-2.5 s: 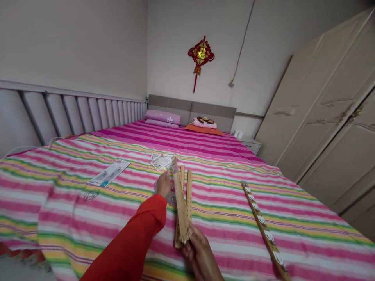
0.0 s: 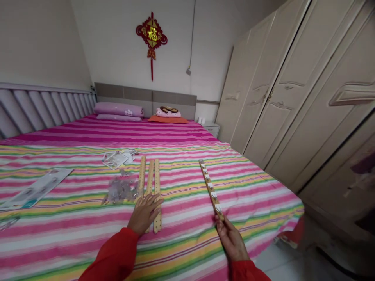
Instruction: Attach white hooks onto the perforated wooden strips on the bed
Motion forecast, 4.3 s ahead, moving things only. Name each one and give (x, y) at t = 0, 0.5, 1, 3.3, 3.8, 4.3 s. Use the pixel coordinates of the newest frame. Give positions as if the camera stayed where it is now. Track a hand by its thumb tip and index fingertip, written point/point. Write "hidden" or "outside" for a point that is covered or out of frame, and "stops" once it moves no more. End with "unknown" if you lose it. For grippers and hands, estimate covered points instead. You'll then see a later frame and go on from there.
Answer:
perforated wooden strip: (210, 188) (181, 189) (135, 186) hidden hidden hidden
left hand: (159, 209)/(164, 199) (158, 203)/(158, 192) (141, 190)/(139, 184) unknown
right hand: (219, 215)/(220, 214) (190, 219)/(188, 212) (142, 217)/(142, 209) unknown

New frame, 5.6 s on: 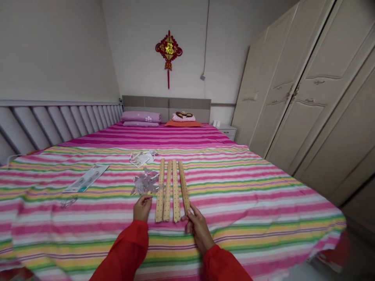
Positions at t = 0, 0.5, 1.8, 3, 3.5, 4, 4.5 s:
left hand: (151, 198)/(151, 197) (151, 199)/(151, 198) (153, 196)/(151, 196) (159, 223)/(174, 227) (140, 190)/(148, 209) (152, 177)/(153, 179) (150, 177)/(151, 179)
right hand: (188, 209)/(189, 202) (187, 209)/(189, 203) (187, 208)/(188, 203) (206, 222)/(193, 223) (204, 183)/(197, 206) (200, 186)/(198, 204) (199, 190)/(198, 206)

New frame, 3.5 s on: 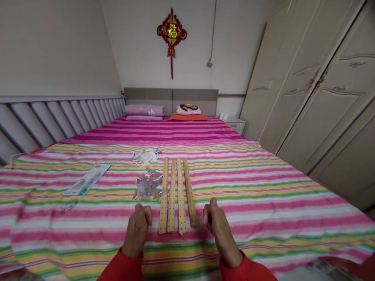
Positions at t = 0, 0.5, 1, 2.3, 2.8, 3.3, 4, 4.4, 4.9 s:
small white hook: hidden hidden hidden (148, 174) (154, 198) (154, 206) (178, 223) (189, 240) (190, 235)
small white hook: hidden hidden hidden (144, 177) (150, 203) (147, 206) (174, 225) (154, 254) (144, 235)
left hand: (139, 204)/(148, 225) (155, 181)/(155, 182) (152, 179)/(154, 181) (143, 179)/(142, 178) (148, 205)/(149, 203) (146, 209)/(146, 207) (172, 226)/(178, 220) (151, 248)/(145, 239) (151, 234)/(146, 225)
right hand: (216, 199)/(206, 225) (209, 195)/(206, 215) (208, 199)/(206, 217) (204, 200)/(204, 216) (169, 208)/(166, 200) (159, 207)/(151, 207) (179, 219)/(178, 219) (191, 239)/(191, 233) (192, 234)/(192, 229)

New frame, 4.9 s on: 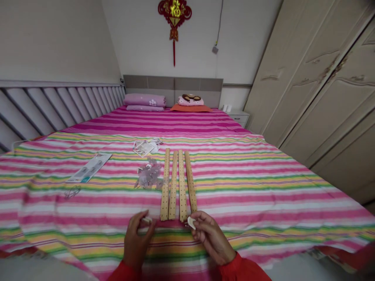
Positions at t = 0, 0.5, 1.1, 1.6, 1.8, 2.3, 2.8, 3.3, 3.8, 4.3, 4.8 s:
small white hook: (191, 223) (195, 215) (194, 218) (195, 213) (197, 216) (197, 208) (196, 202) (195, 204) (198, 208) stops
small white hook: (146, 221) (150, 208) (153, 194) stops
left hand: (153, 220)/(148, 212) (155, 199)/(152, 191) (190, 217)/(189, 217) (198, 222)/(196, 219) (199, 229)/(198, 223) (197, 216)/(195, 206) (194, 206)/(196, 200) (194, 208)/(193, 200) (198, 208)/(198, 203) (196, 212)/(196, 202) (197, 203)/(199, 194)
right hand: (194, 223)/(193, 217) (196, 216)/(197, 211) (195, 222)/(195, 216) (199, 215)/(197, 218) (201, 214)/(199, 219) (200, 204)/(199, 205) (197, 199)/(196, 200) (197, 202)/(196, 201) (200, 206)/(195, 209) stops

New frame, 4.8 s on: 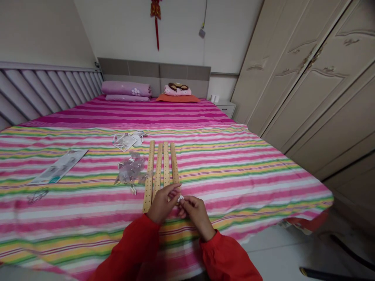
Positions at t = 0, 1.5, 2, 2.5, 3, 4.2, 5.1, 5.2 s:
left hand: (179, 194)/(181, 185) (175, 207)/(177, 195) (175, 205)/(177, 193) (173, 204)/(177, 193) (176, 203)/(178, 194) (178, 204)/(179, 193) (133, 194)/(135, 188) (133, 193)/(137, 189)
right hand: (179, 199)/(179, 201) (180, 201)/(176, 194) (178, 198)/(176, 192) (177, 199)/(176, 193) (181, 193)/(180, 196) (180, 190)/(184, 196) stops

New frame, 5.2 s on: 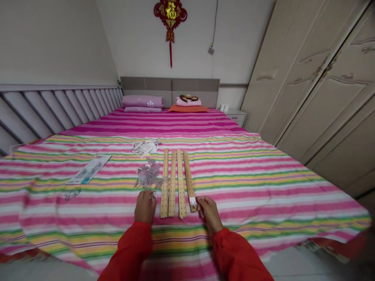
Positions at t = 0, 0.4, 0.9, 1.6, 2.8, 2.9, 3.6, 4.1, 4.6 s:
small white hook: (152, 195) (144, 194) (149, 200) stops
small white hook: hidden hidden (143, 187) (182, 194) (194, 188) stops
left hand: (151, 196)/(154, 192) (147, 193)/(146, 191) (145, 188)/(143, 189) (181, 195)/(177, 192) (195, 186)/(193, 183) (194, 186)/(193, 183) (189, 186)/(193, 184) (190, 186)/(194, 186) (186, 195)/(194, 187)
right hand: (198, 195)/(200, 203) (198, 196)/(200, 203) (198, 196)/(199, 202) (188, 197)/(190, 193) (195, 187)/(197, 187) stops

